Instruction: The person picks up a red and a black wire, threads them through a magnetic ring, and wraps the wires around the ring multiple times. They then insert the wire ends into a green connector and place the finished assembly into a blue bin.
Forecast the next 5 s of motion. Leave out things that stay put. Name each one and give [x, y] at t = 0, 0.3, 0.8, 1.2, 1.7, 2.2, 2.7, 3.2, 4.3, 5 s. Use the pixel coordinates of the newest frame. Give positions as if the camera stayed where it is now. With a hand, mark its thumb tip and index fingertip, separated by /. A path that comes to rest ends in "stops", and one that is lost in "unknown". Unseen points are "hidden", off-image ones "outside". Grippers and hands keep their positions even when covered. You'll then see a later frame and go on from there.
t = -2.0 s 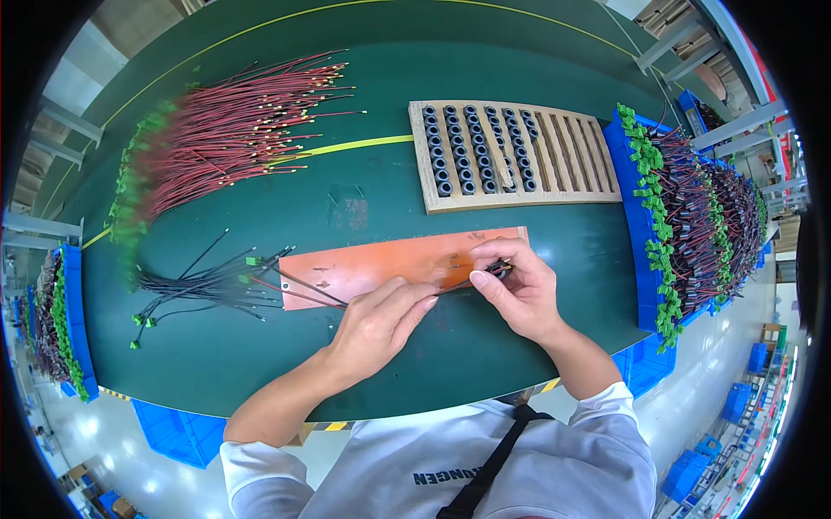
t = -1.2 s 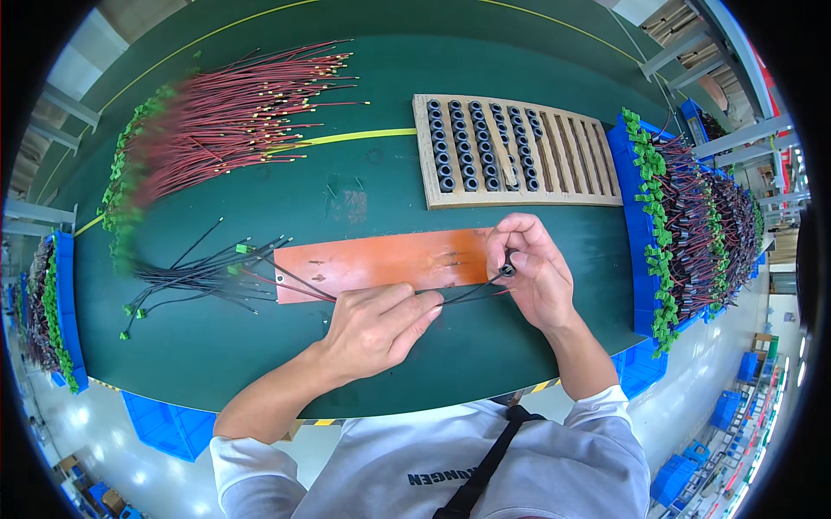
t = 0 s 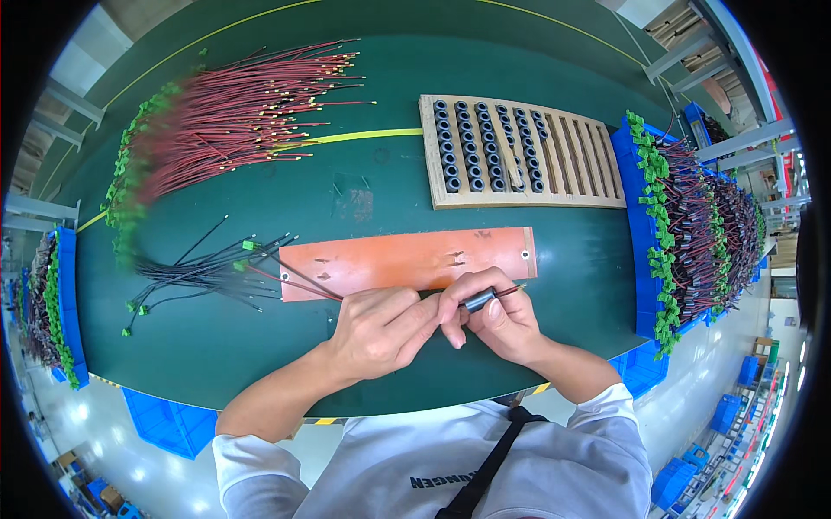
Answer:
dark magnetic ring: [479, 300] [549, 244] [585, 234] [550, 245] [538, 242] [506, 244] [413, 256] stops
red and black wire pair with green connectors: [390, 311] [431, 261] [475, 250] [481, 265] [482, 259] [445, 271] [403, 262] [431, 252] stops
single black wire with green connector: [199, 296] [232, 341] [249, 330] [256, 325] [203, 312] [181, 318] stops
left hand: [430, 311]/[434, 300] [401, 276]/[402, 255] [269, 317]/[265, 285] [205, 358]/[206, 345] [179, 303]/[174, 282] [361, 301]/[373, 285] [281, 255]/[297, 246] [293, 265]/[296, 245] [300, 260]/[301, 245] [293, 285]/[292, 268]
right hand: [488, 309]/[460, 283] [568, 232]/[540, 242] [605, 219]/[582, 228] [575, 225]/[547, 235] [566, 225]/[536, 231] [535, 232]/[495, 234] [417, 250]/[395, 253] [416, 254]/[394, 255] stops

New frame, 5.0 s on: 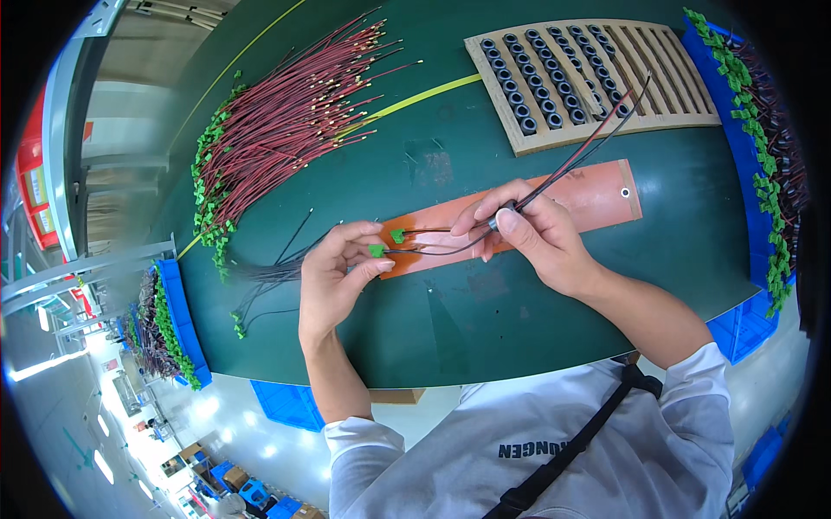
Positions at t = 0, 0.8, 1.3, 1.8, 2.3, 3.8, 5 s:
dark magnetic ring: [503, 217] [501, 222] [487, 216] [484, 237] [480, 255] [484, 232] [484, 224]
red and black wire pair with green connectors: [526, 201] [525, 217] [506, 191] [422, 228] [436, 239] [460, 184] [463, 197]
left hand: [388, 261]/[384, 245] [417, 258]/[403, 239] [421, 253]/[411, 225] [430, 264]/[450, 242] [335, 217]/[332, 195] [397, 266]/[384, 236] [413, 284]/[405, 265]
right hand: [502, 215]/[480, 215] [495, 231]/[475, 223] [472, 228]/[458, 217] [457, 267]/[448, 240] [477, 271]/[472, 251] [482, 209]/[475, 219] [481, 206]/[475, 211]

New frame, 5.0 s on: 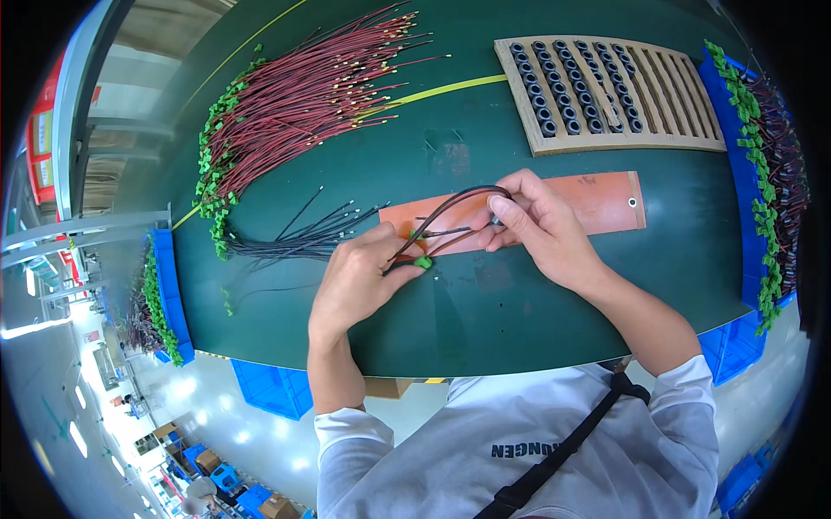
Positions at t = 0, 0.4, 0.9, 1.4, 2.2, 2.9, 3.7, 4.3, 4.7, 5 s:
red and black wire pair with green connectors: [478, 189] [476, 177] [477, 172] [472, 189] [463, 203] [461, 210] [465, 172] [467, 181] [465, 192] [459, 189]
left hand: [418, 271]/[412, 251] [398, 222]/[398, 217] [403, 216]/[397, 207] [360, 206]/[366, 196] [384, 206]/[389, 178] [336, 196]/[340, 166] [451, 246]/[440, 242] [464, 255]/[454, 255] [481, 261]/[478, 258] [482, 249]/[479, 245]
right hand: [497, 198]/[489, 204] [498, 199]/[491, 205] [497, 201]/[490, 207] [492, 204]/[481, 209] [485, 218]/[475, 227] [484, 227]/[478, 237] [493, 196]/[495, 219] [491, 196]/[496, 219] [482, 204]/[486, 213] [492, 209]/[486, 211]

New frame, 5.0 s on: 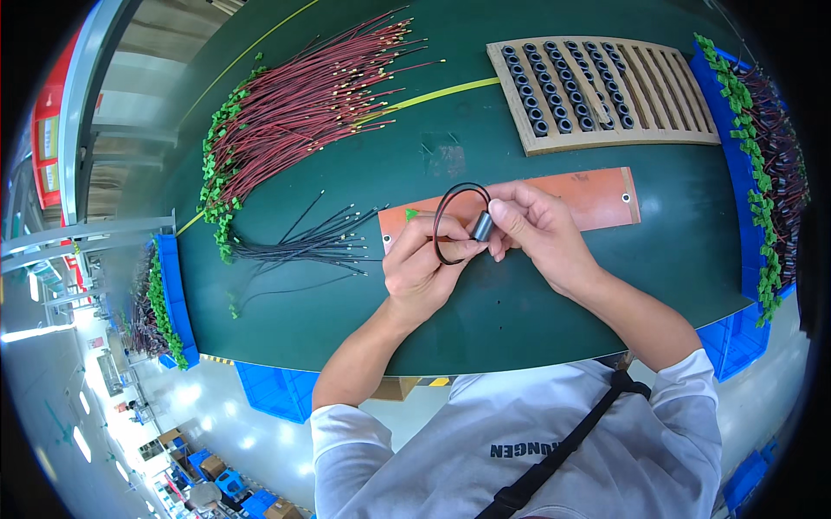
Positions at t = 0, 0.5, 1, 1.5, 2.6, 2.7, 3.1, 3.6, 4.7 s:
dark magnetic ring: [482, 227] [497, 211] [503, 208] [504, 220] stops
red and black wire pair with green connectors: [454, 189] [476, 234] [506, 208] [512, 217] [510, 218] stops
left hand: [479, 247]/[475, 244] [492, 227]/[487, 187] [535, 212]/[542, 206] [534, 214]/[535, 213] [537, 212]/[540, 217] [537, 211]/[540, 216] [539, 213]/[539, 220] [538, 210]/[538, 218] [471, 180]/[484, 169]
right hand: [487, 208]/[481, 210] [518, 202]/[526, 195] [582, 190]/[583, 185] [562, 203]/[565, 201] [562, 200]/[559, 205] [562, 201]/[559, 206] [561, 202]/[557, 205] [562, 199]/[558, 204] [569, 198]/[589, 208]

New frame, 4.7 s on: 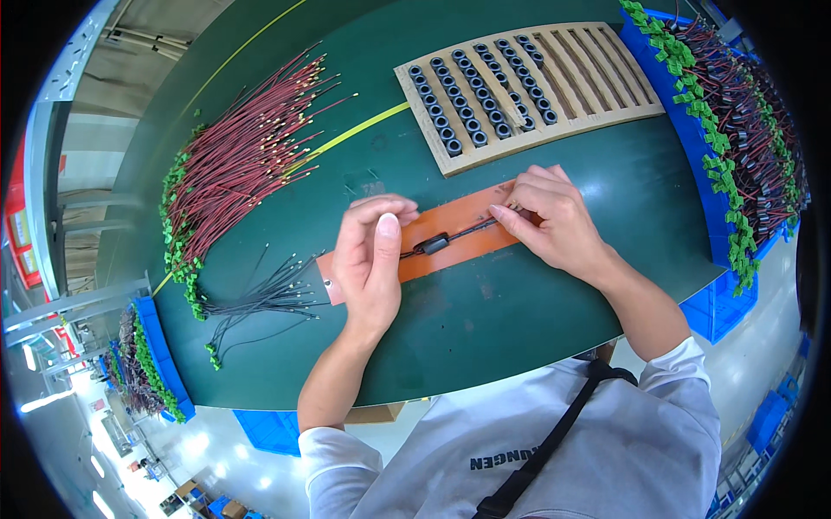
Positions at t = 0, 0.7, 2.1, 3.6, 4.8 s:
dark magnetic ring: [435, 243] [436, 246] [436, 245] [468, 228] [468, 226]
red and black wire pair with green connectors: [432, 245] [434, 247] [436, 246] [451, 234] [460, 224]
left hand: [385, 220]/[399, 205] [410, 256]/[416, 242] [413, 256]/[421, 244] [461, 236]/[456, 210] [448, 236]/[459, 224]

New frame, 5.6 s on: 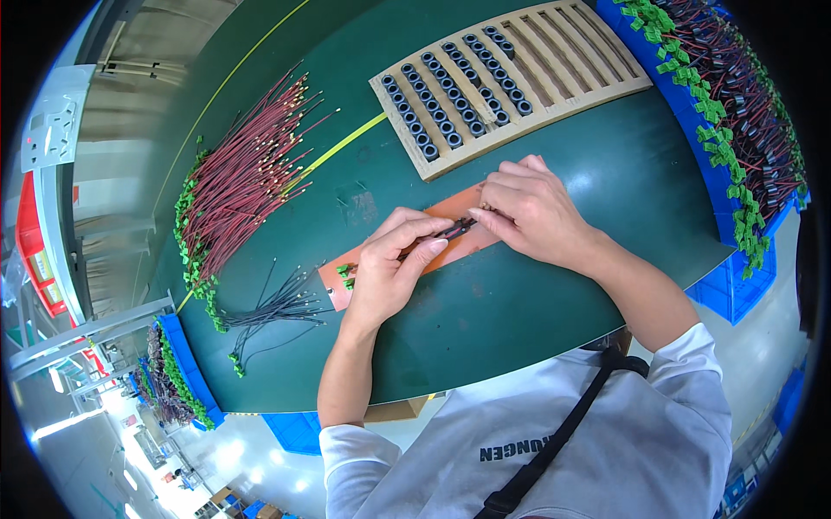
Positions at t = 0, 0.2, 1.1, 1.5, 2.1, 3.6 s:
left hand: [440, 243]/[445, 224] [437, 235]/[437, 223] [444, 240]/[442, 233] [444, 235]/[438, 213] [435, 248]/[426, 216] [377, 267]/[363, 247]
right hand: [478, 214]/[499, 212] [477, 213]/[498, 212] [479, 212]/[497, 211] [485, 210]/[498, 209] [515, 192]/[536, 195] [511, 188]/[534, 193]

